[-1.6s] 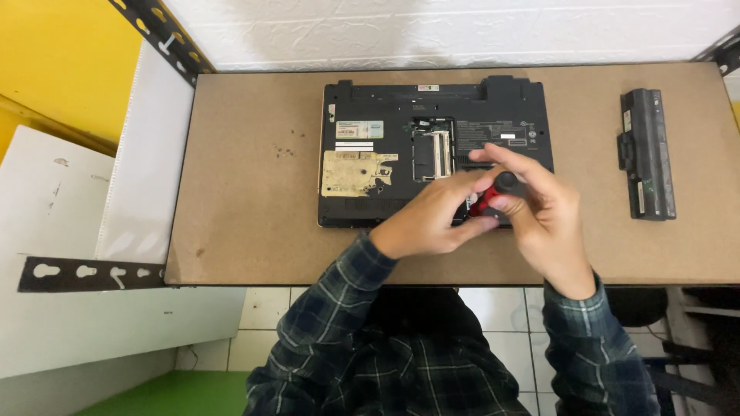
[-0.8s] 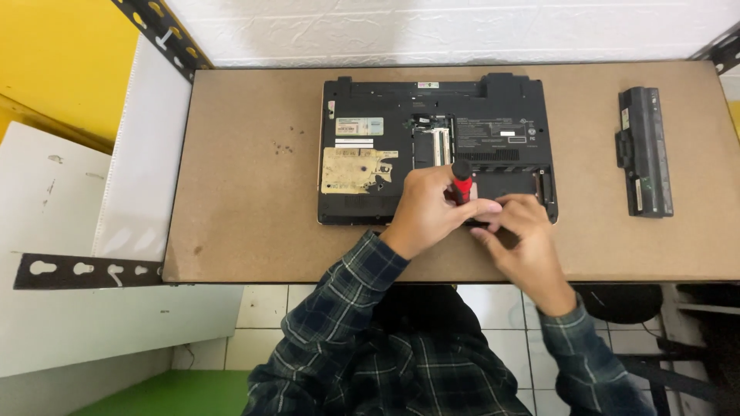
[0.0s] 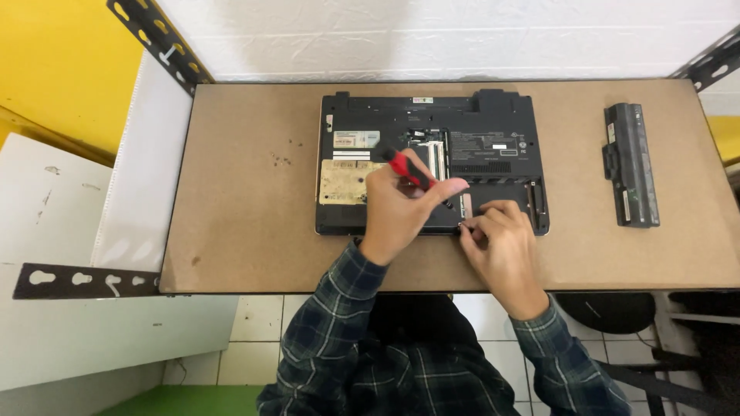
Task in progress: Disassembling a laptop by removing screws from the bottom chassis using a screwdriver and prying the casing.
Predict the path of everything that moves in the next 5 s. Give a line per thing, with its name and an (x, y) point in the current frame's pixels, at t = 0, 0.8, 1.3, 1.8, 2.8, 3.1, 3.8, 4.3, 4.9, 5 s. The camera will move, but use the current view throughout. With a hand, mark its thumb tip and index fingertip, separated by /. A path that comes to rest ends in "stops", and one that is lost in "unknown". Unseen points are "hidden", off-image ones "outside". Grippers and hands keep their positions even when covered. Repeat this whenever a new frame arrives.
red and black screwdriver: (419, 177) (400, 173) (387, 171) (376, 170) (131, 155) (214, 136) (499, 162) (547, 184) (590, 203) (597, 203)
left hand: (464, 184)/(432, 188) (440, 186)/(417, 185) (430, 179)/(410, 181) (415, 170)/(398, 175) (149, 130)/(155, 145) (229, 114)/(226, 130) (524, 181)/(524, 167) (560, 208)/(555, 196) (576, 222)/(575, 206) (574, 221)/(565, 219)
right hand: (465, 230)/(466, 229) (460, 231)/(463, 225) (462, 232)/(464, 230) (467, 228)/(468, 227) (279, 162)/(284, 163) (335, 127)/(330, 131) (524, 193)/(527, 177) (630, 190)/(617, 189) (586, 201)/(596, 178) (580, 191)/(592, 179)

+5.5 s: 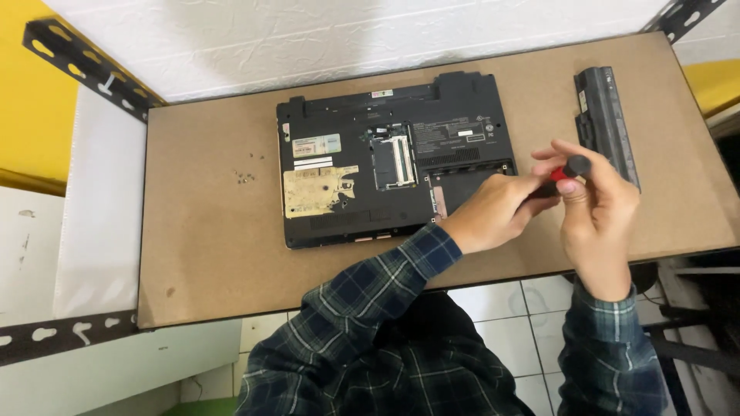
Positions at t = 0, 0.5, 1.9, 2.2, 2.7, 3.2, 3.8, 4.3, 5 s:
left hand: (554, 201)/(562, 185) (558, 217)/(570, 165) (563, 207)/(533, 191) (552, 200)/(568, 189) (551, 199)/(562, 197) (552, 205)/(553, 207) (557, 215)/(532, 202) (553, 213)/(528, 196) (551, 208)/(561, 197)
right hand: (563, 171)/(552, 147) (564, 173)/(562, 152) (566, 168)/(581, 143) (581, 160)/(569, 131) (585, 161)/(565, 144) (574, 167)/(564, 143) (565, 176)/(571, 135) (554, 165)/(569, 141) (573, 170)/(555, 140)

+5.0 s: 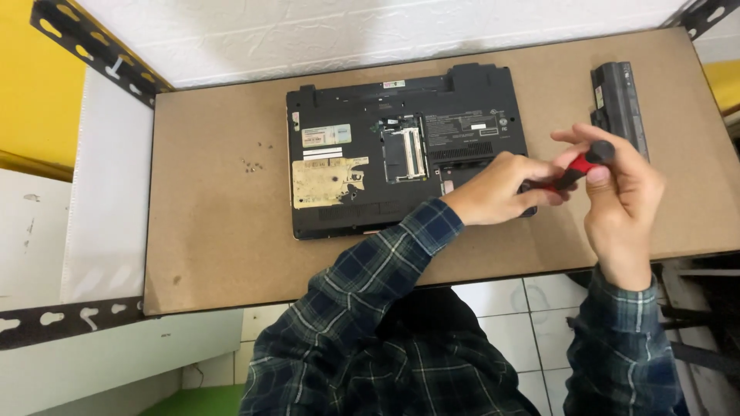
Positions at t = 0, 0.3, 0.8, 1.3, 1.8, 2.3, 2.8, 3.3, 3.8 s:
red and black screwdriver: (570, 174) (564, 177) (564, 178) (562, 180) (571, 176) (566, 178) (567, 178) (561, 182) (553, 176)
left hand: (564, 203)/(575, 192) (577, 217)/(561, 187) (575, 213)/(545, 189) (571, 210)/(567, 191) (562, 197)/(580, 188) (565, 198)/(578, 184) (559, 200)/(568, 195) (563, 198)/(557, 184) (563, 201)/(568, 167)
right hand: (593, 163)/(574, 132) (577, 161)/(579, 132) (587, 158)/(589, 130) (587, 158)/(585, 125) (592, 157)/(617, 112) (582, 156)/(581, 136) (587, 162)/(577, 136) (572, 162)/(575, 131) (596, 180)/(582, 138)

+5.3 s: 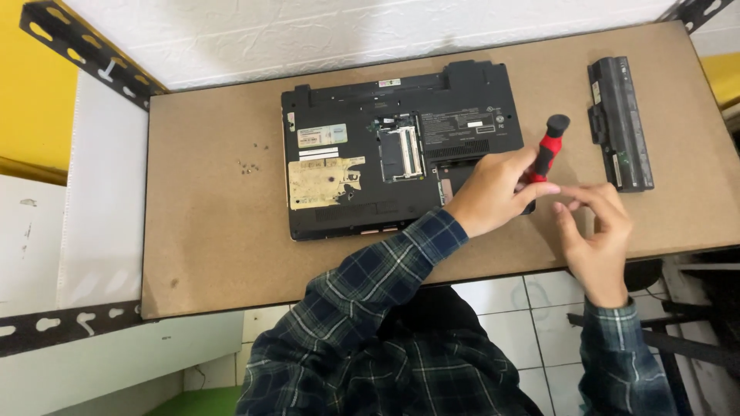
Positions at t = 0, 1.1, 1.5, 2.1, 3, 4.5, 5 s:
red and black screwdriver: (542, 162) (558, 177) (560, 170) (570, 175) (582, 176) (559, 179) (575, 176)
left hand: (557, 191)/(535, 176) (543, 204)/(537, 202) (542, 202)/(539, 198) (550, 203)/(547, 201) (551, 209)/(541, 193) (551, 200)/(546, 184) (548, 203)/(536, 198)
right hand: (557, 203)/(554, 190) (579, 166)/(556, 142) (576, 160)/(560, 132) (577, 171)/(567, 171) (565, 171)/(582, 134) (542, 181)/(558, 163) (561, 169)/(565, 151)

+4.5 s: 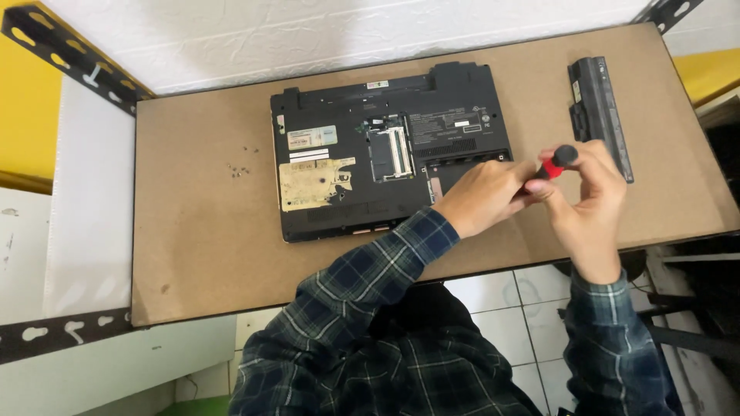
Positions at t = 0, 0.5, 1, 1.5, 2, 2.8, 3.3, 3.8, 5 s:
red and black screwdriver: (543, 174) (558, 172) (549, 172) (559, 172) (543, 165) (520, 128) (487, 120) (482, 130) (210, 111)
left hand: (537, 196)/(531, 180) (533, 198)/(523, 194) (527, 200)/(519, 195) (542, 196)/(530, 195) (535, 196)/(531, 197) (532, 179)/(531, 165) (528, 166)/(529, 146) (530, 161)/(537, 151) (245, 135)/(248, 126)
right hand: (527, 177)/(542, 159) (545, 164)/(548, 147) (551, 167)/(556, 152) (533, 172)/(549, 147) (532, 169)/(530, 141) (550, 184)/(542, 174) (526, 188)/(526, 178) (528, 176)/(530, 184) (498, 105)/(496, 106)

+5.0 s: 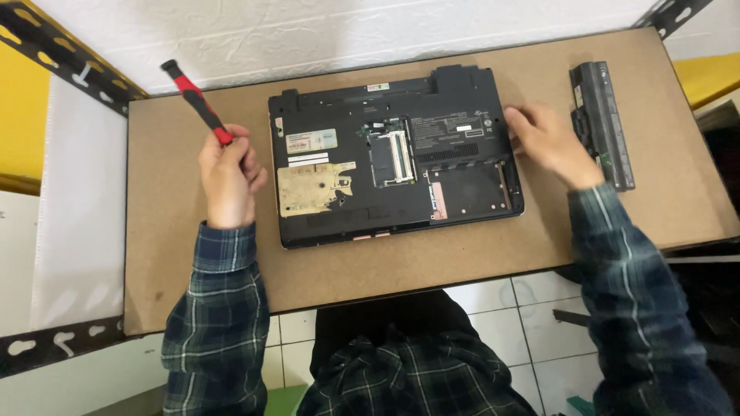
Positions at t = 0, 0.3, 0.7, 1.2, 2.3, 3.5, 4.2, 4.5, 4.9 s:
red and black screwdriver: (208, 116) (241, 133) (259, 130) (229, 126) (211, 121) (435, 88) (531, 160) (544, 175) (556, 170)
black laptop: (394, 155) (393, 155) (396, 153) (399, 139) (389, 135) (396, 149) stops
left hand: (244, 140)/(248, 131) (254, 157)/(250, 155) (288, 154)/(267, 158) (280, 149)/(252, 157) (262, 141)/(236, 154) (447, 102)/(470, 117) (543, 187)/(531, 183) (549, 199)/(544, 185) (554, 206)/(543, 186)
right hand: (503, 112)/(500, 112) (478, 105)/(486, 105) (500, 107)/(492, 94) (536, 102)/(527, 68) (530, 106)/(526, 73) (501, 122)/(502, 97) (610, 168)/(605, 130) (592, 163)/(579, 139) (573, 158)/(555, 151)

